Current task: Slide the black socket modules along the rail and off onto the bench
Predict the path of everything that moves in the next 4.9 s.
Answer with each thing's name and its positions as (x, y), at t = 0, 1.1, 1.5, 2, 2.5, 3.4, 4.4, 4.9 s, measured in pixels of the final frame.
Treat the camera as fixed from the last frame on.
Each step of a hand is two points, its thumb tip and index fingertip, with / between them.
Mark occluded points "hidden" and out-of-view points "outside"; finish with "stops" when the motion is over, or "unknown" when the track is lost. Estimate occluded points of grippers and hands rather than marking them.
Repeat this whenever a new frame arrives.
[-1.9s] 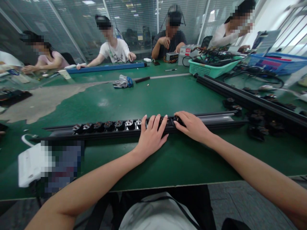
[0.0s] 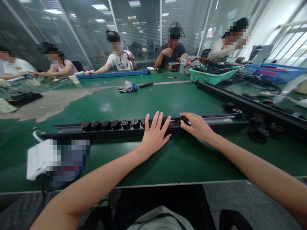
black socket module: (185, 119) (190, 120) (191, 118) (194, 118) (196, 117) (199, 116) (201, 116) (203, 116)
right hand: (182, 121)/(178, 117) (187, 122)/(186, 118) (184, 121)/(187, 118) (188, 119)/(190, 117) (191, 118)/(194, 117) (195, 114)/(200, 116) (192, 116)/(199, 117) (196, 117)/(199, 117)

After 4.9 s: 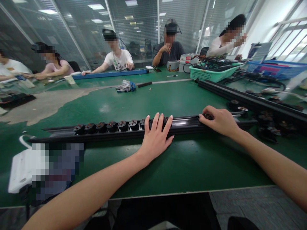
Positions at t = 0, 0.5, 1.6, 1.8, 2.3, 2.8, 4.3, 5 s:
black socket module: (208, 116) (212, 115) (216, 114) (217, 114) (217, 114) (217, 113) (221, 113) (221, 114)
right hand: (200, 116)/(203, 116) (204, 115)/(207, 115) (209, 114)/(212, 115) (209, 114)/(214, 115) (209, 114)/(214, 115) (209, 114)/(213, 115) (211, 112)/(219, 116) (214, 113)/(221, 115)

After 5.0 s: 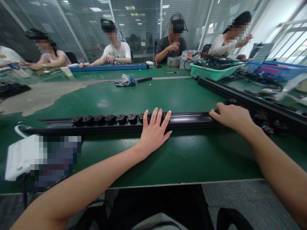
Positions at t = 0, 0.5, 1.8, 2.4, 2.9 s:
black socket module: (218, 111) (222, 111) hidden (228, 109) (226, 109)
right hand: (211, 111)/(218, 112) (214, 110)/(221, 112) (221, 108)/(229, 110) (217, 110)/(226, 112) (214, 109)/(225, 113)

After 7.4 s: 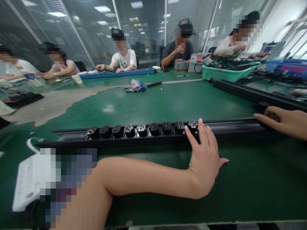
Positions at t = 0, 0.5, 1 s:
black socket module: hidden (281, 117) (288, 117)

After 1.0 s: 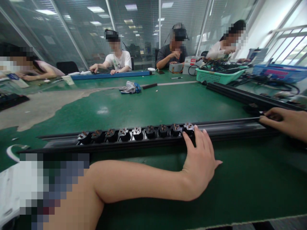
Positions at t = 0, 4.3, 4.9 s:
left hand: (221, 160)/(207, 133) (220, 161)/(208, 134) (221, 170)/(213, 146)
right hand: (258, 120)/(266, 118) (227, 101)/(228, 101) (191, 131)/(182, 123)

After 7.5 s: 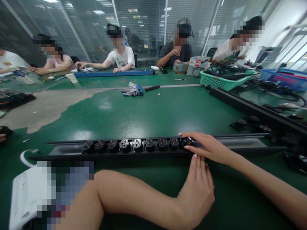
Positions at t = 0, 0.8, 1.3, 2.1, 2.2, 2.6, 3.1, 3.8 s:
black socket module: (188, 142) (189, 142) (190, 142) (192, 141) (192, 141) (190, 136) (190, 136) (195, 136)
left hand: (213, 186)/(209, 166) (214, 187)/(208, 168) (213, 186)/(208, 166) (213, 183)/(208, 164) (214, 183)/(208, 164) (214, 183)/(206, 161) stops
right hand: (188, 149)/(180, 137) (189, 149)/(182, 138) (190, 148)/(185, 138) (192, 148)/(187, 139) (193, 148)/(188, 139) (191, 142)/(185, 133) (191, 142)/(185, 132) (193, 141)/(191, 135)

